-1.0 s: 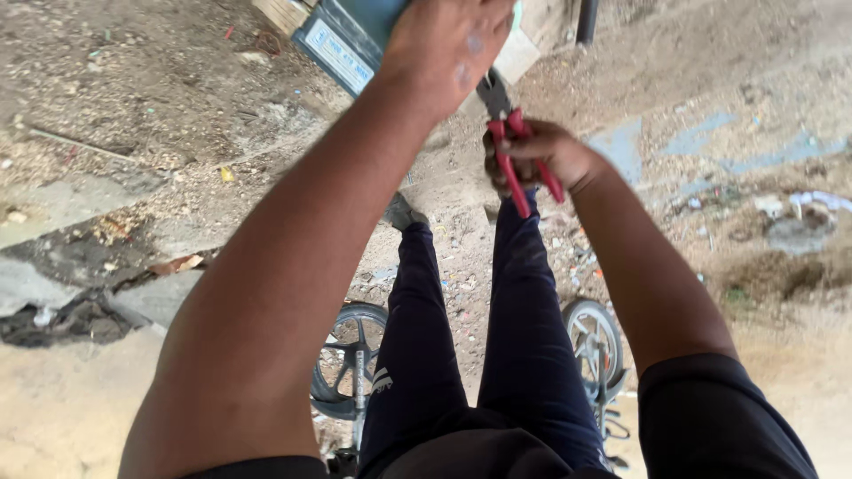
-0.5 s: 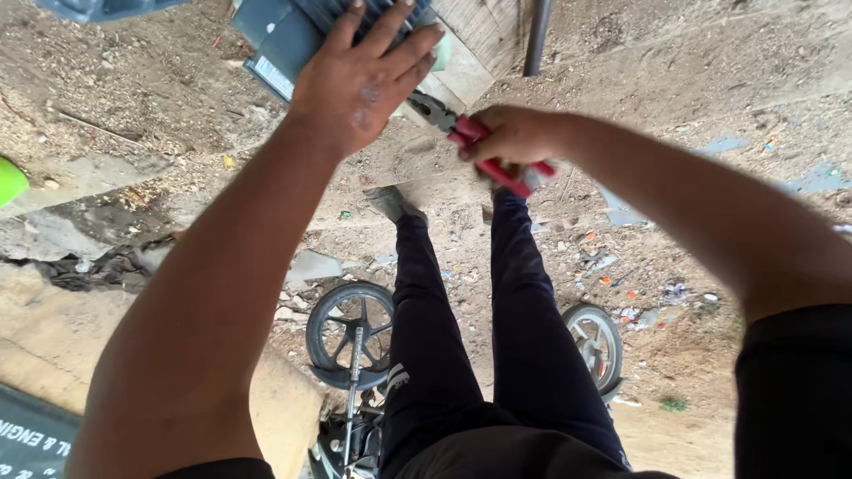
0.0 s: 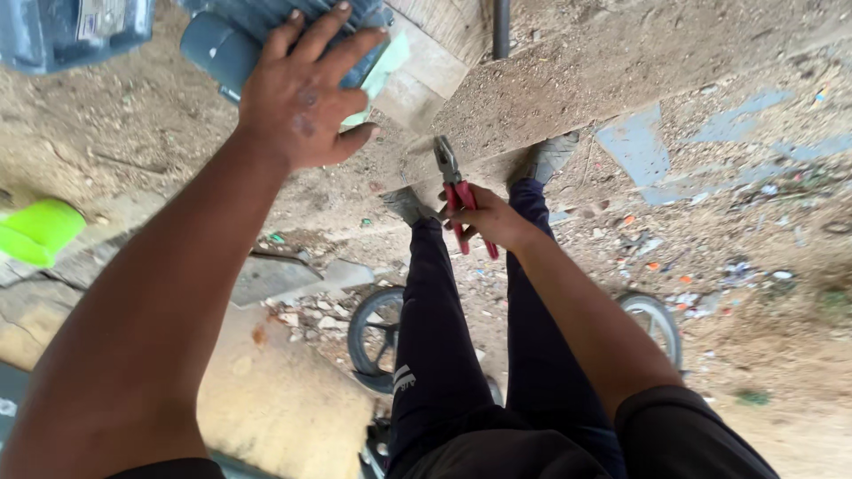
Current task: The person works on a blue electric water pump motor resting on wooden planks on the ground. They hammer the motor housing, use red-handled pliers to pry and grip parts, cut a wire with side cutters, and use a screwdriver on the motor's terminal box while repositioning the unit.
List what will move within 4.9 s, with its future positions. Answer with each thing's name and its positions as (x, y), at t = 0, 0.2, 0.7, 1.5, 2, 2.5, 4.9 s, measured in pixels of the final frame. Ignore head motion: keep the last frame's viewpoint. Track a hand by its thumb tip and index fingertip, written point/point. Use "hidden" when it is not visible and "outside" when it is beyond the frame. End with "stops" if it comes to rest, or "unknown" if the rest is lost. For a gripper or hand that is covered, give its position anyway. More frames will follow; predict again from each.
red-handled pliers: (458, 193) (470, 175) (488, 129) (461, 111) (457, 84) (453, 74) (482, 230)
blue electric water pump motor: (266, 37) (264, 35) (264, 46) (274, 37) (289, 47) (290, 58) (286, 69)
left hand: (366, 130)/(348, 104) (356, 102)/(350, 77) (361, 101)/(348, 82) (363, 99)/(394, 43) (380, 64)/(405, 30) (384, 60)/(410, 29) (473, 38)/(453, 30)
right hand: (451, 215)/(443, 197) (461, 200)/(463, 184) (497, 151)/(508, 136) (467, 141)/(493, 125) (446, 100)/(483, 80) (458, 82)/(462, 45) (484, 263)/(492, 216)

